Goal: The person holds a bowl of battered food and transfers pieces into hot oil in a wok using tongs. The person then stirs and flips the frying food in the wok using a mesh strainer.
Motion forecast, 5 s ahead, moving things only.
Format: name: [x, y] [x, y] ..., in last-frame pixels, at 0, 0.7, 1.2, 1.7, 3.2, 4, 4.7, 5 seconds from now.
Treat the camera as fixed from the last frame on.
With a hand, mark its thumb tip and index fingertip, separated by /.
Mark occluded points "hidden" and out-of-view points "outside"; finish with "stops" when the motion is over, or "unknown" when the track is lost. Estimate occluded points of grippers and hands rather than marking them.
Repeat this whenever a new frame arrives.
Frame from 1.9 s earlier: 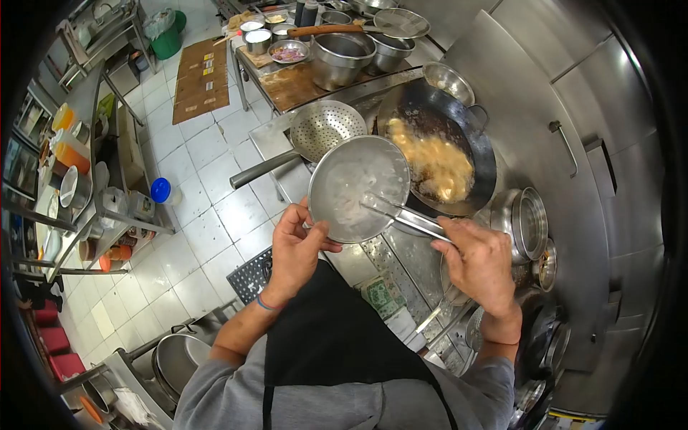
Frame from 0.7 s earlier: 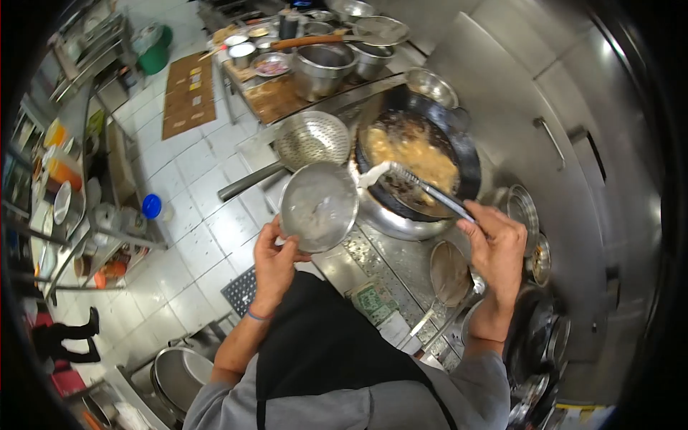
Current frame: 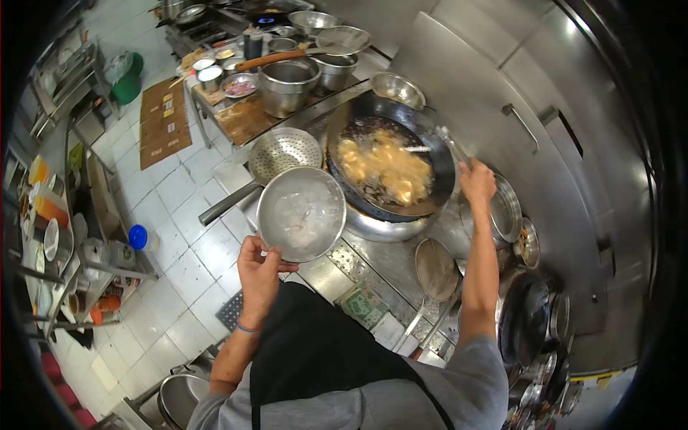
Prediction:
steel batter bowl: [301, 214] [312, 218] [304, 215] [306, 217] [309, 214] [291, 219] [321, 215] [320, 218]
metal tongs: [456, 153] [362, 216] [364, 218] [396, 142] [344, 231] [402, 136] [354, 248] [360, 231]
battered food piece: hidden hidden [309, 209] [369, 132] hidden hidden hidden hidden
left hand: [276, 245]/[268, 249] [286, 252]/[277, 255] [282, 247]/[274, 249] [284, 247]/[275, 249] [286, 249]/[276, 250] [271, 251]/[264, 253] [292, 247]/[282, 250] [292, 249]/[282, 252]
right hand: [462, 165]/[470, 160] [387, 233]/[389, 213] [393, 233]/[394, 217] [416, 154]/[420, 145] [379, 244]/[378, 227] [424, 161]/[431, 147] [391, 261]/[392, 241] [392, 250]/[392, 232]

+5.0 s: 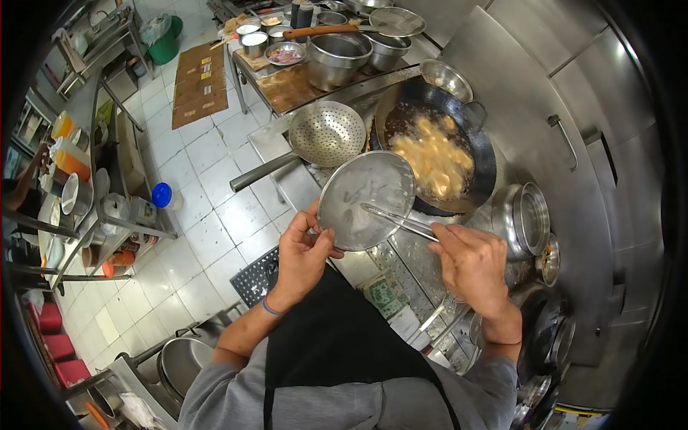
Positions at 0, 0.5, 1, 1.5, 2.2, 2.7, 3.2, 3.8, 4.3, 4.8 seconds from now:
steel batter bowl: [365, 201] [361, 200] [360, 197] [356, 194] [359, 201] [348, 205] [329, 225] [309, 248] [257, 270] [223, 309]
metal tongs: [407, 223] [414, 229] [399, 221] [423, 210] [485, 197] [556, 220] [535, 227] [535, 224] [529, 240] [386, 275]
battered food piece: hidden hidden [355, 206] [393, 189] hidden hidden hidden hidden hidden hidden
left hand: [331, 230]/[320, 232] [328, 231]/[316, 235] [326, 230]/[315, 232] [325, 225]/[316, 227] [326, 225]/[318, 226] [319, 232]/[311, 228] [303, 257]/[295, 257] [290, 287]/[282, 285] [234, 306]/[229, 309] [205, 338]/[202, 339]
right hand: [436, 248]/[440, 229] [440, 254]/[443, 235] [428, 253]/[433, 230] [449, 238]/[450, 220] [487, 218]/[493, 215] [548, 230]/[551, 230] [536, 238]/[537, 236] [538, 233]/[537, 231] [528, 254]/[531, 251] [385, 292]/[401, 273]

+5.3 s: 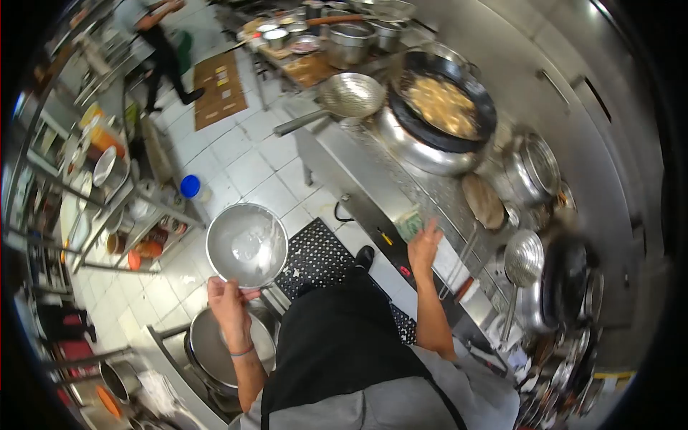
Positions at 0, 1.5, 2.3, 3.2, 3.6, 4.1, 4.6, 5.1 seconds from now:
long-handled mesh strainer: [483, 201] [483, 201] [483, 201] [485, 201] [487, 199] [501, 190] [568, 157] [591, 138]
left hand: [232, 278]/[229, 281] [201, 413]/[201, 403] [308, 289]/[304, 286] [374, 270]/[371, 263] [337, 249]/[333, 245] [299, 256]/[298, 256] [298, 261]/[296, 259] [283, 276]/[280, 277]
right hand: [417, 232]/[434, 216] [410, 229]/[428, 218] [450, 265]/[461, 263] [445, 279]/[459, 271] [457, 274]/[476, 261] [469, 259]/[480, 254] [537, 215]/[541, 208] [571, 169]/[569, 167]

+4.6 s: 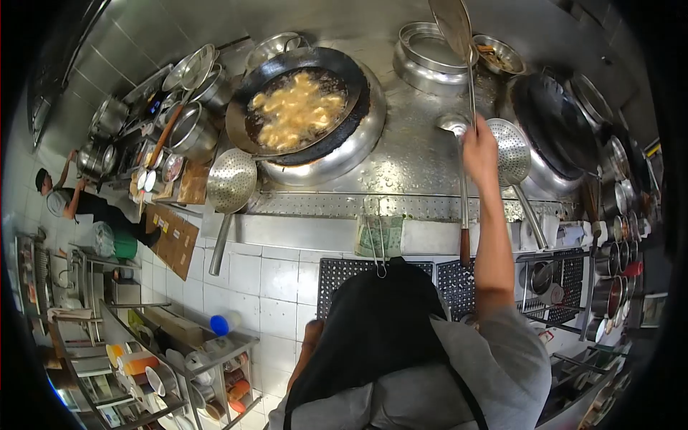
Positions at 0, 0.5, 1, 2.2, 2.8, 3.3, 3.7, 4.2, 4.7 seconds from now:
long-handled mesh strainer: [451, 24] outside outside outside outside outside outside outside [404, 3]
left hand: [325, 324]/[323, 324] [325, 345]/[324, 346] [338, 354]/[336, 358] [342, 356]/[338, 361] [327, 340]/[321, 345] [331, 340]/[326, 341] [334, 342]/[329, 344] [338, 349]/[334, 348] [338, 346]/[335, 347]
right hand: [471, 130]/[469, 117] [464, 34]/[462, 33] [439, 27]/[437, 25] [448, 20]/[446, 15] [468, 24]/[467, 18] [450, 39]/[445, 33] [440, 36]/[431, 29] [432, 29]/[425, 21] [437, 48]/[436, 43]

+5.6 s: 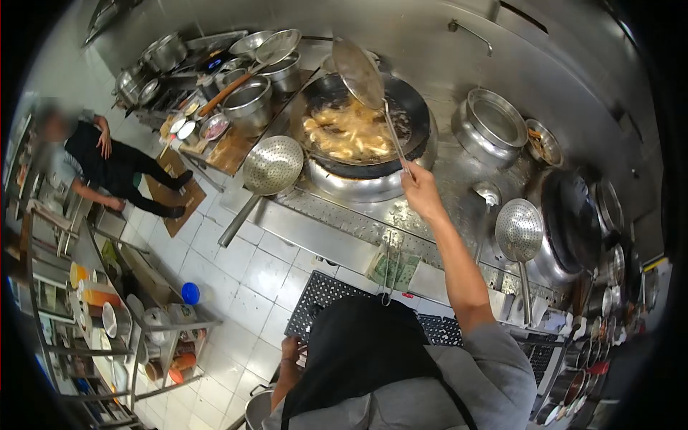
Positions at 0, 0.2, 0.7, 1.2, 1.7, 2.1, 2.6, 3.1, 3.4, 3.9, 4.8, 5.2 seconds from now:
long-handled mesh strainer: [358, 73] [340, 101] [360, 84] [355, 102] [354, 99] [336, 99] [345, 83] [425, 72] [397, 124] [368, 89] [369, 135] [344, 128]
batch of golden fried pieces: [348, 130] [354, 128] [350, 129] [353, 130] [358, 127] [357, 128] [364, 126] [352, 128] [352, 128] [341, 129] [320, 132] [321, 127]
left hand: [299, 336]/[302, 338] [305, 344]/[305, 344] [312, 356]/[312, 357] [307, 341]/[308, 343] [309, 347]/[308, 347] stops
right hand: [402, 175]/[397, 162] [392, 181]/[387, 174] [405, 187]/[402, 176] [408, 205]/[405, 193] [393, 208]/[391, 193] [380, 213]/[377, 197] [382, 181]/[380, 172] [421, 166]/[423, 155] [398, 177]/[399, 172] [386, 175]/[390, 160] [386, 189]/[384, 191] [382, 162]/[374, 161]

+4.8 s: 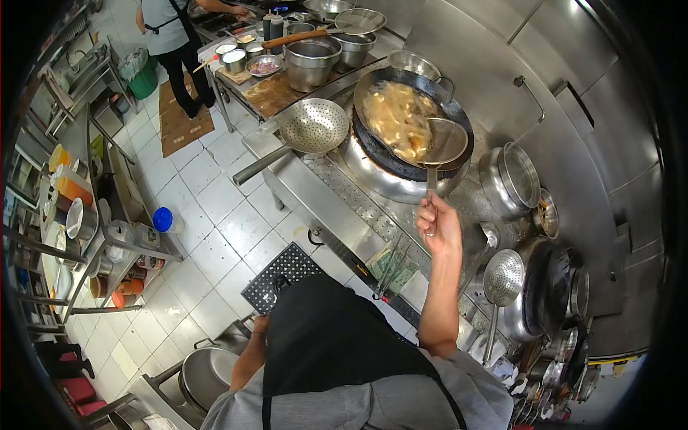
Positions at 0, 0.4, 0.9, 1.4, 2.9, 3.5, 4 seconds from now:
long-handled mesh strainer: [441, 141] [415, 124] [433, 107] [456, 48] [421, 89] [483, 123] [429, 133]
batch of golden fried pieces: [398, 117] [394, 113] [402, 110] [401, 115] [410, 119] [417, 121] [409, 119]
right hand: [435, 194]/[432, 194] [434, 168]/[430, 165] [436, 183]/[434, 174] [449, 180]/[451, 164] [442, 167]/[442, 158] [462, 192]/[463, 185] [432, 187]/[430, 185]

